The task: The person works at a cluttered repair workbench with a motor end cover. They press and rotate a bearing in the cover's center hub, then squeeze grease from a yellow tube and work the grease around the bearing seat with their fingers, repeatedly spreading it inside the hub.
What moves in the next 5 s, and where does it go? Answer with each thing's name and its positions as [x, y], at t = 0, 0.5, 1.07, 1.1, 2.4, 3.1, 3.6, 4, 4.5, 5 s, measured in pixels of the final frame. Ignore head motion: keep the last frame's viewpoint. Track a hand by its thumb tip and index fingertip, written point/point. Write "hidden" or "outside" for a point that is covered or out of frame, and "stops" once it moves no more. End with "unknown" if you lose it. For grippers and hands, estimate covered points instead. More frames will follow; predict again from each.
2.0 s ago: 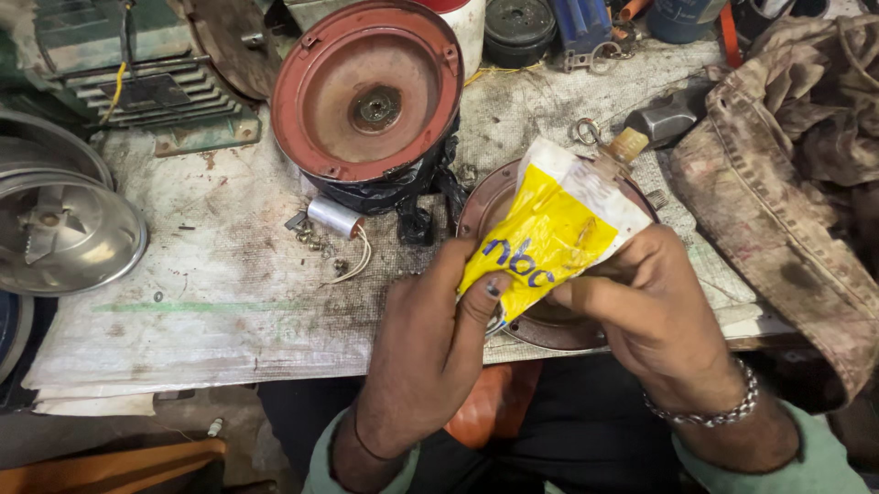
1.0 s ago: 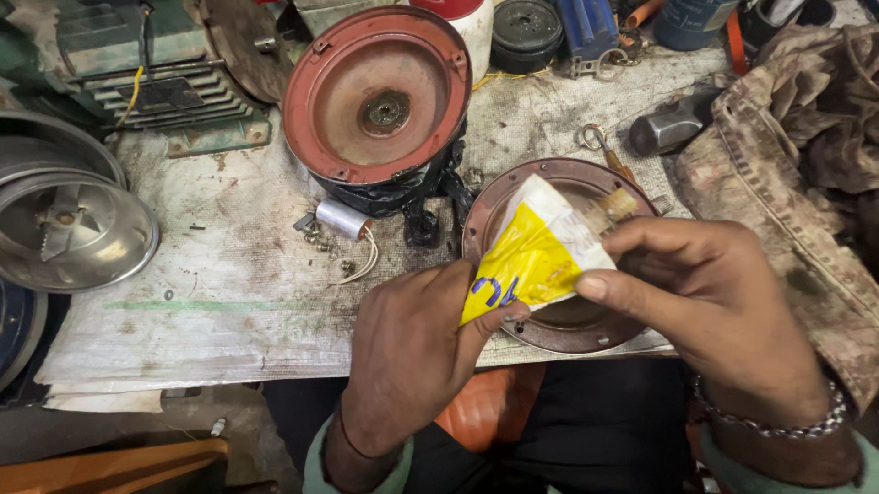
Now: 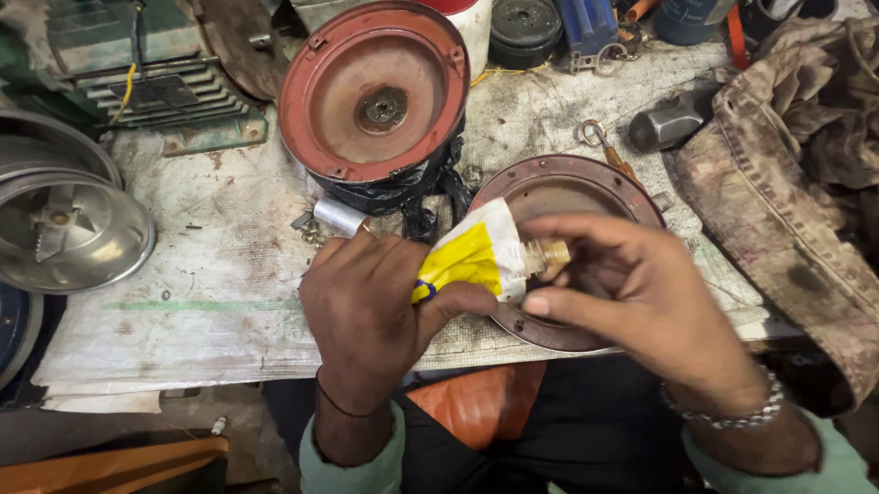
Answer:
yellow, white and blue grease tube: [456, 265] [466, 260] [465, 256] [462, 253] [438, 267] [431, 278] [422, 283] [418, 286] stops
left hand: [500, 307]/[422, 278] [493, 276]/[425, 289] [479, 259]/[431, 272] [478, 257]/[431, 268] [430, 229]/[406, 258] [408, 229]/[404, 253] [392, 232]/[397, 258] [387, 234]/[393, 258] [381, 237]/[391, 260] [379, 238]/[387, 270]
right hand: [538, 306]/[526, 242] [573, 298]/[547, 236] [568, 290]/[542, 230] [568, 290]/[543, 228] [540, 334]/[511, 259] [521, 354]/[492, 271] [514, 354]/[482, 271] stops

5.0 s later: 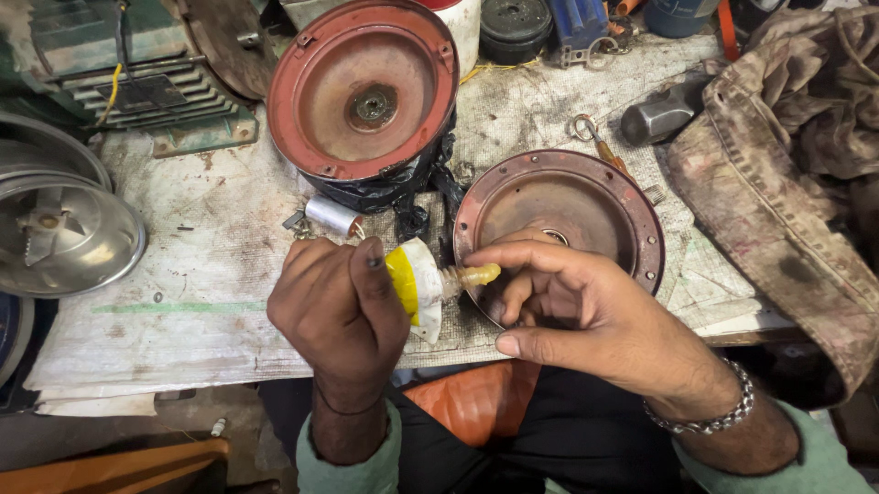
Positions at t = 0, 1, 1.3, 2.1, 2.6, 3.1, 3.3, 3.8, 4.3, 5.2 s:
yellow, white and blue grease tube: [407, 285] [403, 288] [406, 290] [372, 248] [378, 249] [365, 243] [352, 235] [350, 236] [361, 231] [324, 249]
left hand: [371, 236]/[380, 268] [364, 236]/[373, 288] [366, 242]/[374, 288] [358, 206]/[340, 238] [375, 202]/[348, 215] [347, 198]/[336, 206] [357, 217]/[333, 211] [347, 246]/[342, 241] [382, 273]/[375, 243] [460, 262]/[413, 208]
right hand: [507, 349]/[470, 266] [498, 348]/[466, 268] [512, 357]/[477, 272] [719, 176]/[609, 179] [674, 202]/[617, 162] [661, 214]/[613, 158] [661, 214]/[621, 144] [666, 215]/[626, 135] [696, 216]/[628, 153] [559, 330]/[608, 170]

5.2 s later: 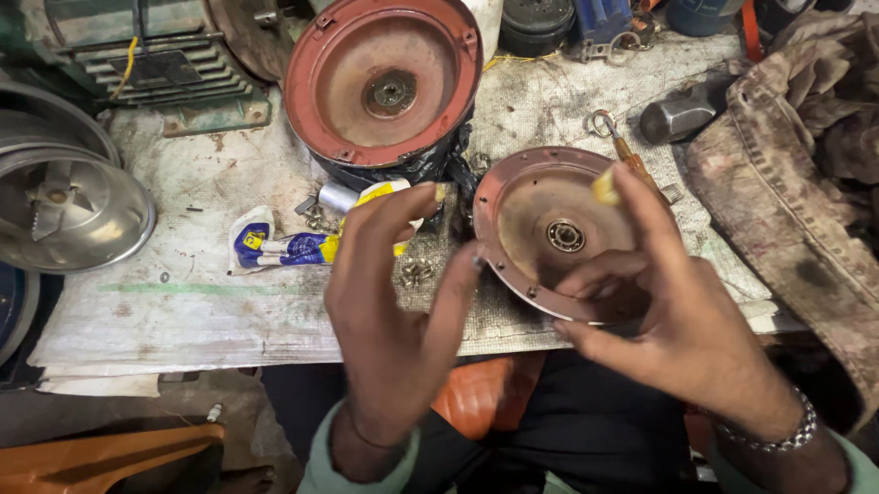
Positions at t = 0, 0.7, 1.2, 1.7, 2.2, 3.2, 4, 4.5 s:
reddish-brown round motor end cover with bearing: [567, 236] [560, 234] [569, 235] [566, 235] [564, 235] [567, 233] [556, 228] [558, 280]
left hand: [472, 254]/[428, 198] [525, 268]/[520, 219] [538, 308]/[510, 224] unknown
right hand: [565, 327]/[623, 168] [567, 338]/[621, 179] [608, 300]/[558, 220] [642, 267]/[557, 225] [602, 289]/[546, 233] [640, 275]/[552, 227] [633, 378]/[626, 213] [566, 470]/[587, 290]

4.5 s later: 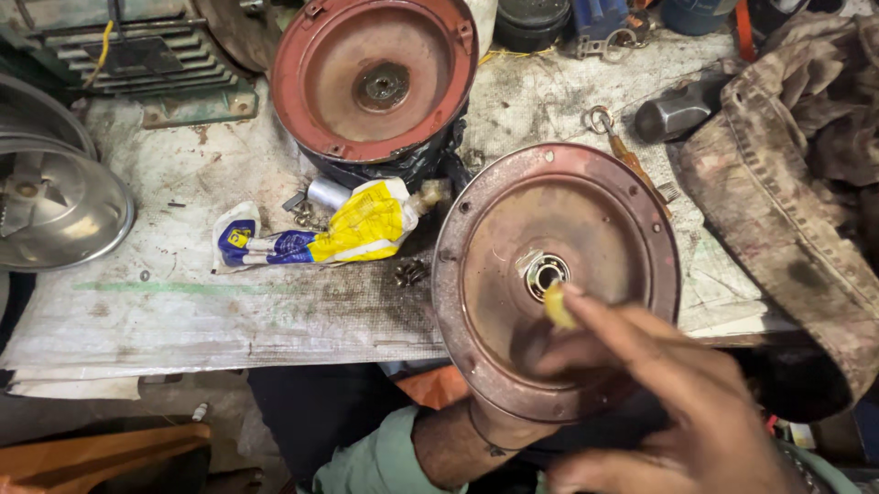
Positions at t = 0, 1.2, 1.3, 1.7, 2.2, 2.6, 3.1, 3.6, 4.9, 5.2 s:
reddish-brown round motor end cover with bearing: [552, 279] [545, 279] [550, 285] [551, 284] [554, 285] [547, 279] [536, 276] [531, 271] [534, 275] [537, 275]
left hand: [515, 329]/[589, 284] [585, 376]/[566, 292] [579, 367]/[567, 291] [597, 383]/[572, 287] [603, 401]/[574, 294] [545, 320]/[584, 286] [552, 345]/[565, 287] [522, 316]/[556, 286] [559, 356]/[561, 299] [570, 367]/[570, 303]
right hand: [561, 471]/[582, 290] [602, 440]/[545, 315] [668, 441]/[561, 318] [646, 411]/[567, 285] [616, 417]/[551, 294] [752, 389]/[582, 287] [657, 402]/[569, 279] [607, 469]/[549, 292] [637, 422]/[566, 300] [638, 408]/[568, 299]

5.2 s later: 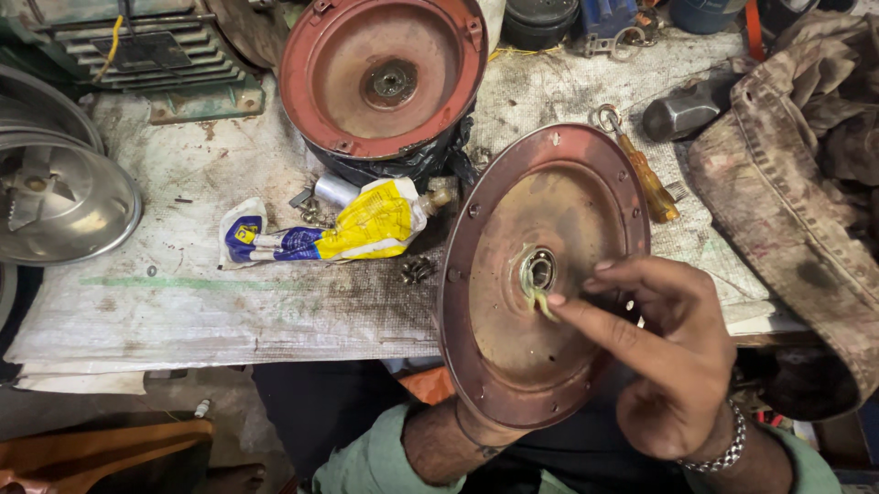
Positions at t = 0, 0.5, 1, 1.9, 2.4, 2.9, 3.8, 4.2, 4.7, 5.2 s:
reddish-brown round motor end cover with bearing: [541, 274] [541, 274] [531, 270] [527, 229] [537, 202] [532, 207] [535, 207] [546, 213] [539, 210] [537, 210]
left hand: [573, 366]/[574, 302] [546, 332]/[572, 303] [516, 297]/[558, 275] [455, 264]/[508, 217] [448, 218]/[519, 175] [449, 223]/[519, 187] [453, 221]/[520, 185] [465, 219]/[525, 183] [457, 221]/[514, 185] [455, 223]/[512, 187]
right hand: [645, 407]/[573, 298] [681, 449]/[568, 314] [664, 413]/[579, 273] [571, 379]/[561, 238] [581, 341]/[583, 195] [571, 327]/[560, 210] [613, 333]/[572, 229] [617, 320]/[574, 217] [698, 295]/[569, 230] [711, 295]/[570, 238]

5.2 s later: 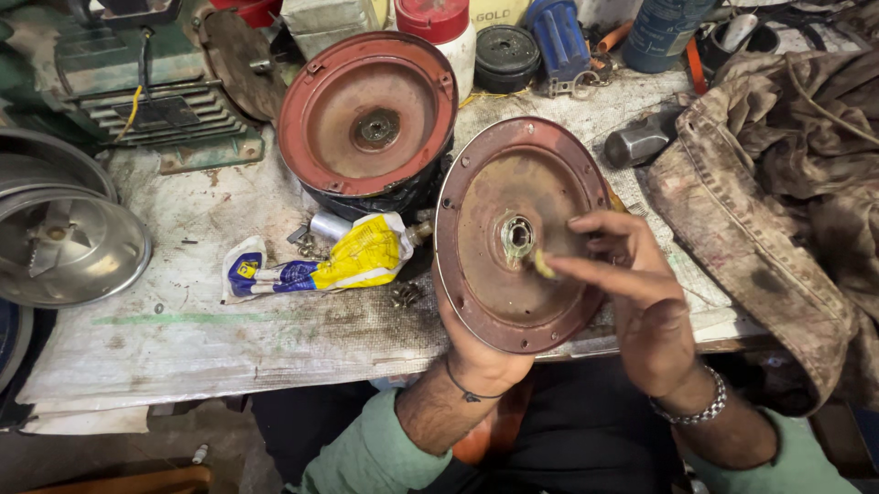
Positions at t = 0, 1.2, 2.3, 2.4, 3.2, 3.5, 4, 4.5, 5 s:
reddish-brown round motor end cover with bearing: [521, 235] [522, 237] [532, 240] [532, 240] [522, 239] [524, 239] [517, 237] [530, 238] [511, 250]
left hand: [444, 250]/[496, 214] [444, 255]/[503, 217] [456, 252]/[514, 215] [457, 252]/[513, 216] [445, 255]/[500, 217] [450, 256]/[506, 218] [433, 266]/[487, 220] [450, 256]/[524, 216] [449, 262]/[509, 221]
right hand: [677, 303]/[551, 258] [531, 360]/[545, 246] [563, 324]/[548, 230] [560, 328]/[546, 232] [645, 309]/[560, 235] [584, 325]/[546, 240] [643, 343]/[575, 241] [546, 382]/[618, 228] [599, 417]/[559, 236]

